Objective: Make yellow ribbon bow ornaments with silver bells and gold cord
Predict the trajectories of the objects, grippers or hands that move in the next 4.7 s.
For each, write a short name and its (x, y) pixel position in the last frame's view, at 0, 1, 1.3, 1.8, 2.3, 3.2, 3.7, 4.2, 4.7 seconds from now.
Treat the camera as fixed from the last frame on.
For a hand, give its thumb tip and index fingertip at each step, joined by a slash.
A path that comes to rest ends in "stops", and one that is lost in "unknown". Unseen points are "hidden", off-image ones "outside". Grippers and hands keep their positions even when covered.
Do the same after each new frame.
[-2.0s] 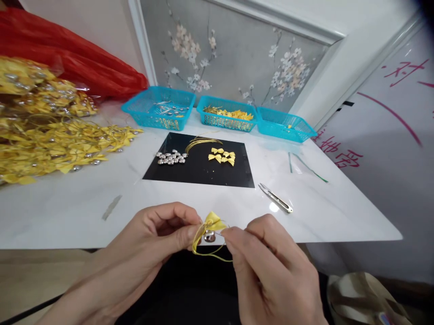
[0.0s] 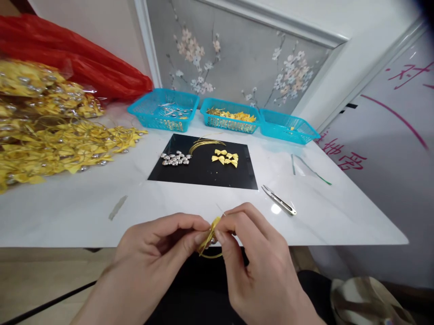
needle with yellow thread: hidden (221, 233) (222, 231) (222, 229) (220, 232) (219, 232) (218, 236) (218, 240) (217, 247)
left hand: (207, 230)/(214, 233) (205, 225)/(202, 222) (208, 223)/(203, 223) (211, 227)/(204, 221) (210, 230)/(202, 223) (210, 232)/(204, 228) (211, 233)/(205, 235) (209, 237)/(207, 242) (212, 235)/(207, 241)
right hand: (227, 230)/(217, 246) (239, 233)/(220, 239) (241, 235)/(221, 236) (240, 233)/(221, 237) (239, 237)/(220, 241) (234, 229)/(216, 237) (236, 231)/(213, 236) (240, 231)/(218, 239) (233, 237)/(213, 244)

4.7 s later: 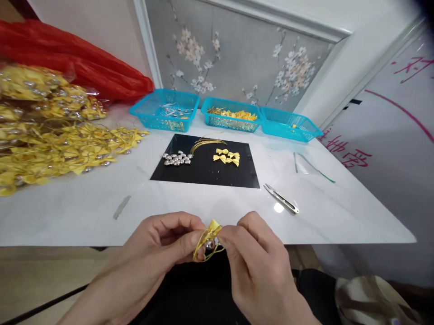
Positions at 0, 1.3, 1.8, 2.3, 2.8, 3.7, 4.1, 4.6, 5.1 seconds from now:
yellow ribbon bow with silver bell and gold cord loop: (211, 235) (215, 239) (216, 239) (217, 239) (216, 231) (209, 249) (216, 235) (224, 240) (223, 237)
needle with yellow thread: (218, 246) (221, 243) (223, 240) (223, 240) (206, 226) (195, 224) hidden hidden hidden
left hand: (213, 233)/(209, 240) (216, 239)/(215, 258) (219, 238)/(213, 249) (220, 238)/(213, 243) (221, 226)/(216, 235) (218, 241)/(209, 261) (215, 234)/(212, 248) (220, 237)/(223, 266) (209, 235)/(210, 251)
right hand: (235, 235)/(215, 242) (228, 238)/(213, 252) (231, 237)/(210, 247) (232, 237)/(210, 246) (233, 230)/(221, 234) (178, 219)/(174, 255) unknown

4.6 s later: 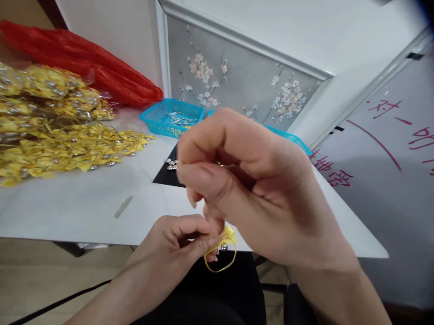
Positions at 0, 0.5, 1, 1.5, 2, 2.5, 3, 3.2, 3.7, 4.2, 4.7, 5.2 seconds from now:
yellow ribbon bow with silver bell and gold cord loop: (226, 237) (225, 235) (231, 234) (224, 226) (226, 230) (228, 231) (229, 235) (230, 235) (225, 226) (224, 225) (226, 237) (228, 230)
needle with yellow thread: (232, 196) (248, 188) (242, 244) (234, 243) (230, 237) (232, 238) (236, 243) (234, 245) (227, 238) (238, 250) (252, 267) (237, 263)
left hand: (223, 235)/(225, 259) (213, 233)/(214, 246) (215, 236)/(224, 254) (215, 229)/(220, 230) (212, 232)/(220, 233) (212, 234)/(219, 235) (219, 235)/(220, 236) (218, 235)/(223, 236) (214, 228)/(230, 233) (209, 225)/(225, 226) (211, 232)/(223, 223) (226, 229)/(230, 221)

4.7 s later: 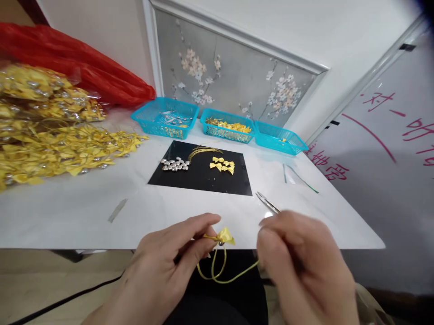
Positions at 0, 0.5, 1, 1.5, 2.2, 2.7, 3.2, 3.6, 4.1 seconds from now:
yellow ribbon bow with silver bell and gold cord loop: (223, 237) (224, 230) (221, 230) (224, 232) (219, 235) (218, 234) (217, 229) (215, 225) (212, 227)
needle with yellow thread: (250, 268) (234, 264) (225, 265) (231, 268) (231, 269) (230, 267) (223, 270) (222, 270) (227, 268)
left hand: (207, 233)/(219, 223) (222, 230)/(226, 222) (218, 223)/(219, 219) (217, 230)/(224, 237) (210, 237)/(221, 242) (207, 235)/(211, 247) (206, 231)/(212, 248) (209, 230)/(213, 245) (205, 232)/(215, 227)
right hand: (257, 236)/(244, 230) (233, 223)/(228, 249) (229, 234)/(224, 248) (234, 230)/(225, 242) (225, 231)/(225, 252) (224, 229)/(225, 252) (219, 232)/(219, 246) (216, 233)/(215, 247) (218, 228)/(218, 245)

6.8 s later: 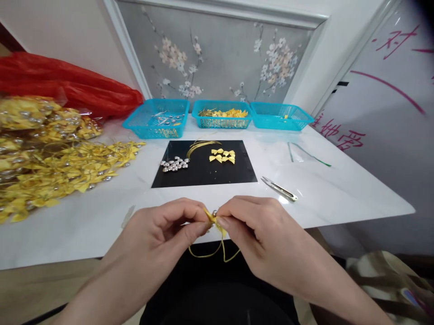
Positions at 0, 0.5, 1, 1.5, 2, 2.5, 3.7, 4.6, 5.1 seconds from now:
yellow ribbon bow with silver bell and gold cord loop: (215, 219) (213, 220) (204, 218) (205, 219) (207, 217) (205, 218) (205, 220) (204, 225) (205, 226)
needle with yellow thread: (228, 255) (229, 254) (205, 249) (211, 230) stops
left hand: (209, 218)/(212, 233) (206, 221)/(209, 235) (205, 219)/(207, 233) (209, 215)/(208, 227) (209, 213)/(207, 228) (210, 220)/(203, 233) (209, 223)/(202, 229) (210, 226)/(205, 236) (213, 229)/(205, 236)
right hand: (222, 218)/(223, 239) (221, 213)/(220, 233) (225, 229)/(199, 244) (228, 229)/(207, 223) (229, 231)/(209, 221) (233, 221)/(206, 223) (228, 222)/(208, 226) (227, 217)/(209, 229) (227, 218)/(213, 234)

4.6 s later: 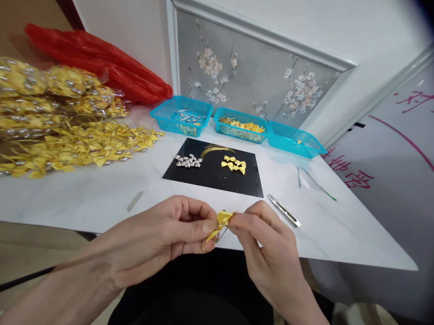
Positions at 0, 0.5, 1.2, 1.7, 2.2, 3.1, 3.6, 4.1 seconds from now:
yellow ribbon bow with silver bell and gold cord loop: (221, 223) (222, 224) (230, 224) (232, 222) (231, 227) (228, 219) (225, 214) (217, 205)
needle with yellow thread: (227, 227) (228, 229) (232, 246) (235, 260) (234, 244) (230, 232) (222, 224) (262, 274)
left hand: (230, 226)/(223, 234) (233, 229)/(222, 234) (225, 233)/(227, 235) (220, 220)/(228, 230) (227, 223)/(230, 237) (223, 217)/(225, 234) (224, 213)/(226, 225) (211, 207)/(214, 219)
right hand: (241, 221)/(223, 229) (241, 223)/(227, 234) (237, 225)/(231, 239) (238, 216)/(235, 227) (236, 215)/(237, 223) (253, 221)/(234, 237) (241, 223)/(219, 240) (291, 256)/(285, 279)

